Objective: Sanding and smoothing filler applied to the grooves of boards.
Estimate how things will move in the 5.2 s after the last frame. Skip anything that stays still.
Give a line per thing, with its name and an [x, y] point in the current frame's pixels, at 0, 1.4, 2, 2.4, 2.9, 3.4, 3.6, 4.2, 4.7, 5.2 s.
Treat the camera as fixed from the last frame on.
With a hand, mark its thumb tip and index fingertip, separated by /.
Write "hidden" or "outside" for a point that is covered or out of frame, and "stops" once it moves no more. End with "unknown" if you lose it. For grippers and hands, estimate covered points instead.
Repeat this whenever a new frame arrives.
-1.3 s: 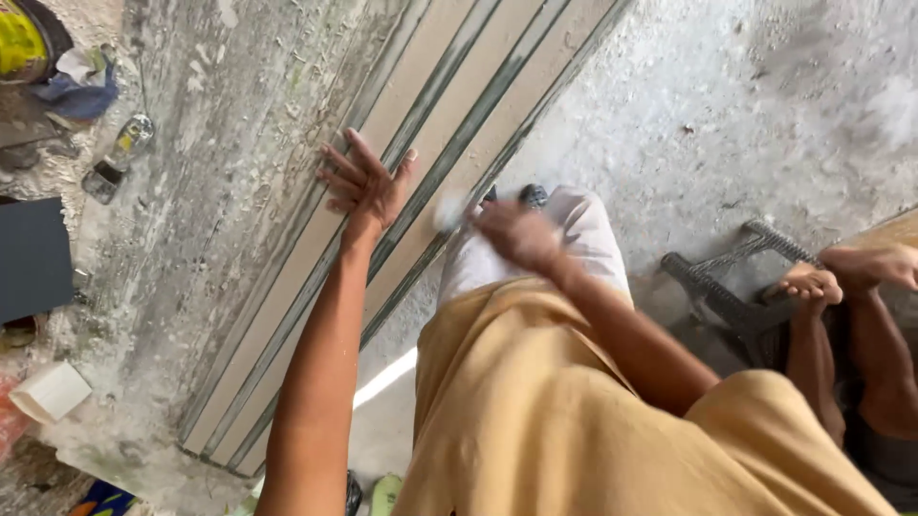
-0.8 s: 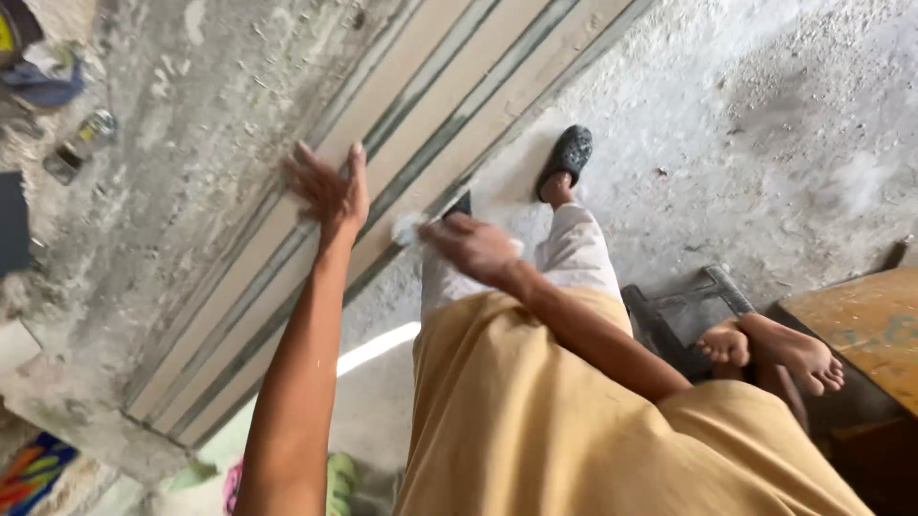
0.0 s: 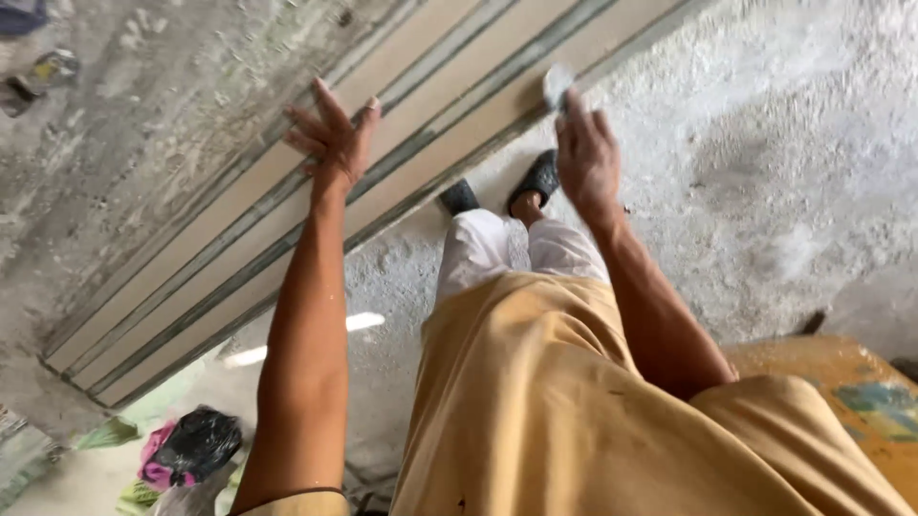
metal putty knife with red handle: [562, 95] [718, 17] outside outside outside outside outside outside outside outside
left hand: [372, 105]/[311, 84] [373, 108]/[312, 88] [463, 8]/outside [532, 4]/outside outside outside outside outside outside outside
right hand: [547, 133]/[543, 105] [713, 46]/[708, 20] [732, 9]/[712, 15] [714, 21]/[704, 15] outside outside outside outside outside outside

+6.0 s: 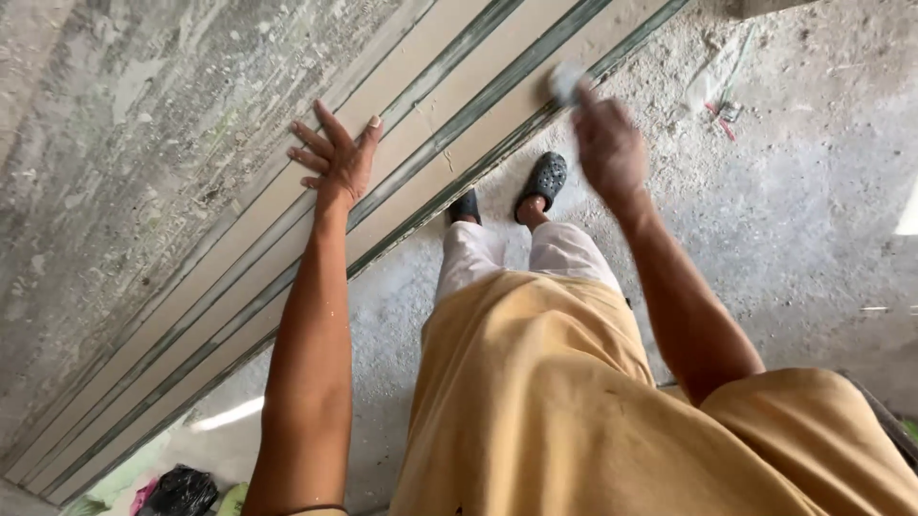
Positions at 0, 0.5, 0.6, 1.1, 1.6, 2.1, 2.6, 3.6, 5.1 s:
metal putty knife with red handle: [571, 89] [558, 96] [476, 177] [535, 116] [556, 109] [605, 102] [584, 90] [534, 147] [507, 149]
right hand: [560, 127]/[560, 103] [563, 139]/[551, 111] [516, 188]/[497, 160] [590, 119]/[567, 97] [599, 110]/[591, 93] [608, 93]/[624, 75] [579, 98]/[588, 85] [547, 153]/[545, 157] [535, 169]/[516, 152]

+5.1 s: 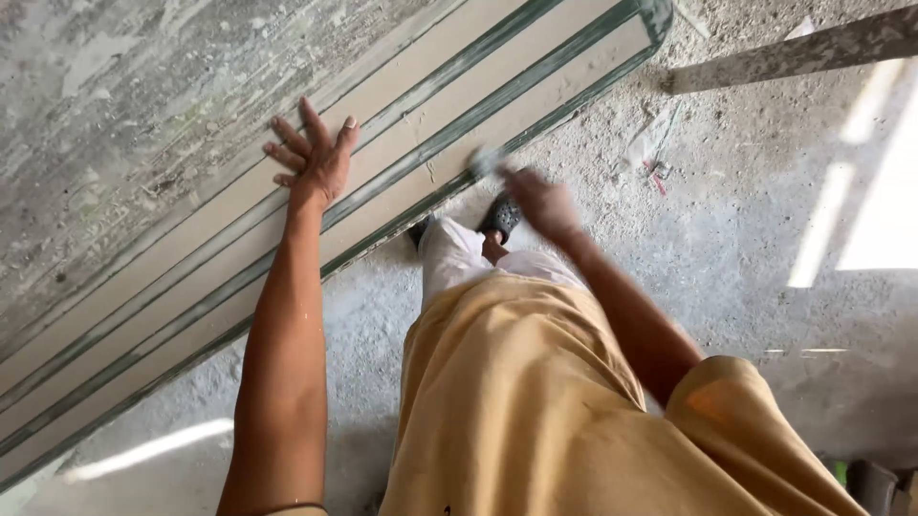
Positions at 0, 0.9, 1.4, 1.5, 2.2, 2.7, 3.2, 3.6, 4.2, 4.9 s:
metal putty knife with red handle: [492, 166] [663, 43] outside outside outside outside outside outside outside outside
left hand: [356, 120]/[297, 100] [374, 118]/[305, 99] [460, 57]/[393, 63] stops
right hand: [516, 188]/[501, 169] [653, 74]/[662, 39] [661, 30]/outside outside outside outside outside outside outside outside

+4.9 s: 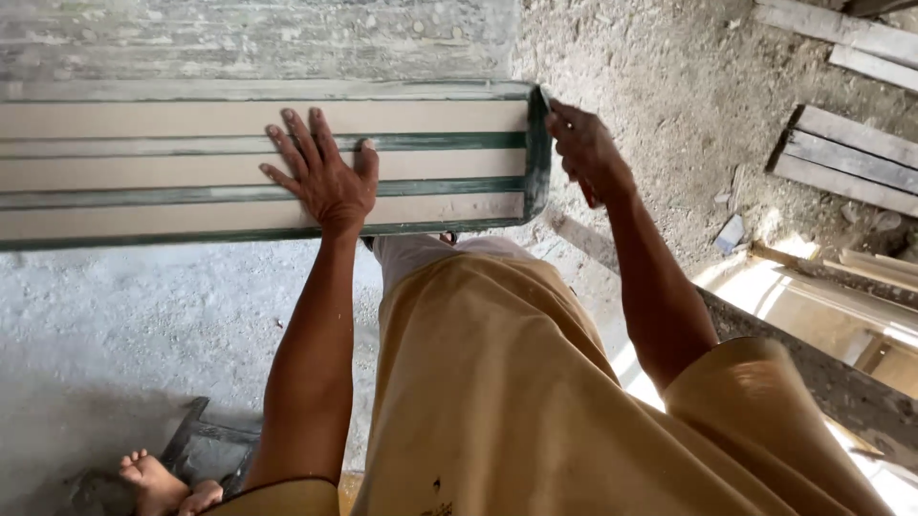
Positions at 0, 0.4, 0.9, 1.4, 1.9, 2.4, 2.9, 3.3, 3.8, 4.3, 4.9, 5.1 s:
metal putty knife with red handle: [549, 106] [563, 131] [565, 222] [546, 189] [542, 227] [540, 168] [534, 112] [531, 133] [539, 175] [547, 221] [543, 190] [545, 202]
right hand: [554, 131]/[549, 118] [563, 140]/[560, 129] [559, 250]/[558, 229] [536, 219]/[540, 195] [531, 237]/[536, 213] [532, 183]/[528, 170] [526, 134]/[525, 119] [525, 154]/[528, 130] [531, 188]/[536, 163] [534, 231]/[531, 218] [562, 160]/[546, 158] [559, 193]/[546, 190]

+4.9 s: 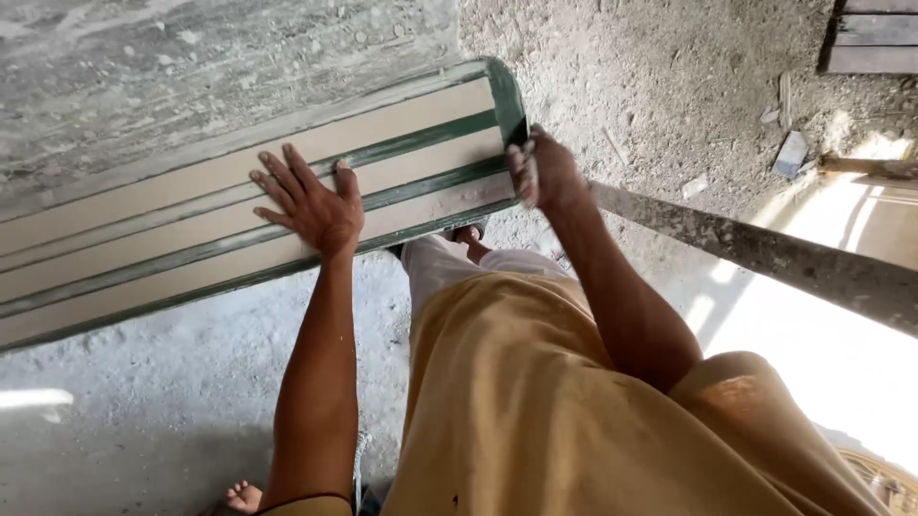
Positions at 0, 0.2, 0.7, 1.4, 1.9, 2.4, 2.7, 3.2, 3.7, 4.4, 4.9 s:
metal putty knife with red handle: [526, 161] [527, 172] [536, 112] [583, 172] [486, 89] [450, 76] [492, 72] [495, 70] [479, 67] [363, 106] [462, 80]
left hand: [340, 162]/[281, 145] [343, 159]/[285, 143] [340, 162]/[283, 147] [336, 163]/[280, 149] [333, 161]/[268, 146] [332, 165]/[267, 215] [365, 163]/[290, 213] [366, 155]/[301, 203] [360, 154]/[294, 207] [373, 156]/[304, 204] [376, 156]/[304, 203]
right hand: [538, 124]/[521, 126] [539, 159]/[526, 160] [545, 131]/[543, 117] [566, 196]/[570, 175] [497, 104]/[491, 73] [477, 94]/[458, 74] [502, 81]/[475, 61] [478, 82]/[450, 65] [469, 84]/[443, 78] [392, 109]/[375, 91] [471, 88]/[443, 70]

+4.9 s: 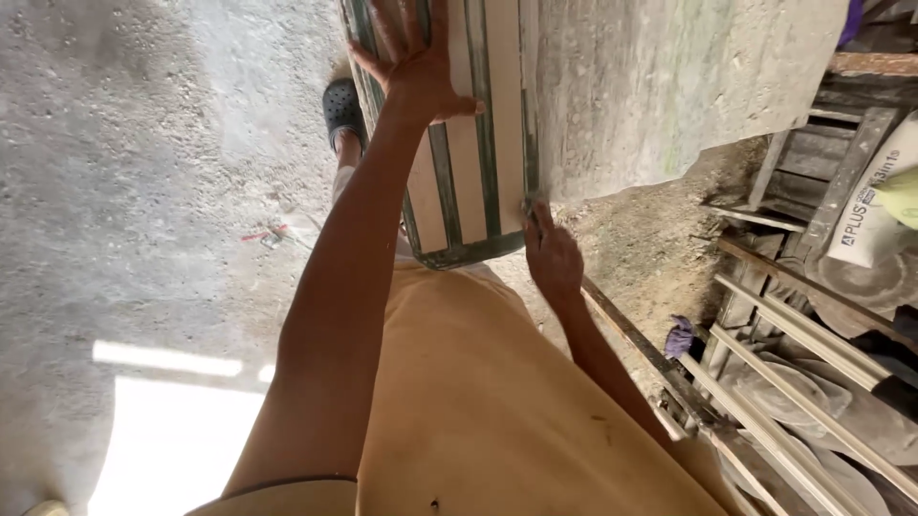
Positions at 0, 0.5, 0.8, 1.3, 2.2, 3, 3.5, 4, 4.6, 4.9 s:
metal putty knife with red handle: [535, 211] [537, 205] [533, 179] [544, 103] outside [539, 249] [553, 233] [542, 244] [533, 135] [528, 36]
right hand: [529, 220]/[543, 192] [530, 222]/[539, 196] [528, 182]/[538, 155] [536, 93]/[539, 79] outside [541, 260]/[546, 240] [545, 239]/[549, 217] [536, 249]/[545, 224] [525, 135]/[536, 109] [523, 58]/[534, 33]

